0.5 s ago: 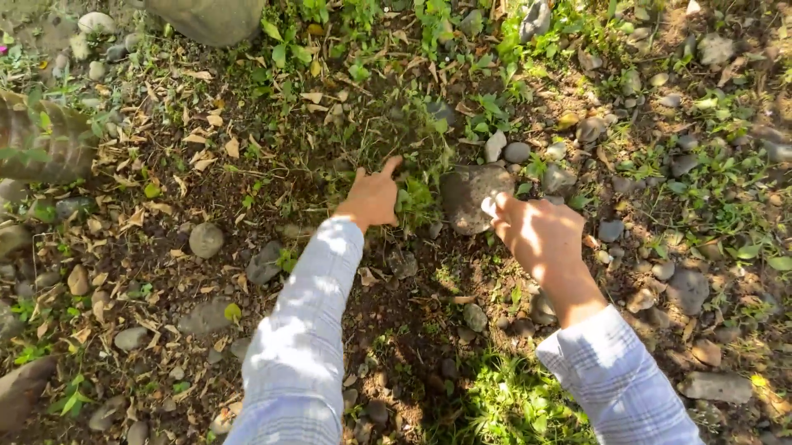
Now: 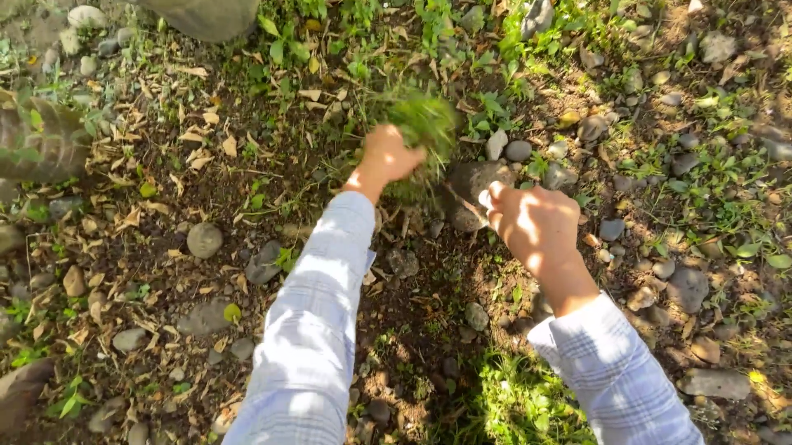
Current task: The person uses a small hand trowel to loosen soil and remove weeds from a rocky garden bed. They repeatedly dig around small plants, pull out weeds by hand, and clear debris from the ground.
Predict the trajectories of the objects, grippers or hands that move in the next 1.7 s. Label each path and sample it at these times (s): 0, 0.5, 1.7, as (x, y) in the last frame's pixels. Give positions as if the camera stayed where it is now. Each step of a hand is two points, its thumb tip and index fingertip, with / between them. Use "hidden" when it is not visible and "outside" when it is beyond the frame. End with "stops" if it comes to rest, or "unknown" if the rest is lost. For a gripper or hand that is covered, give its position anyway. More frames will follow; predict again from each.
bunch of green weeds: (421, 130) (430, 149) hidden
left hand: (419, 160)/(403, 147) (440, 176)/(433, 177) (429, 140)/(426, 144)
right hand: (495, 204)/(503, 205) (493, 250)/(490, 236) (469, 196)/(467, 201)

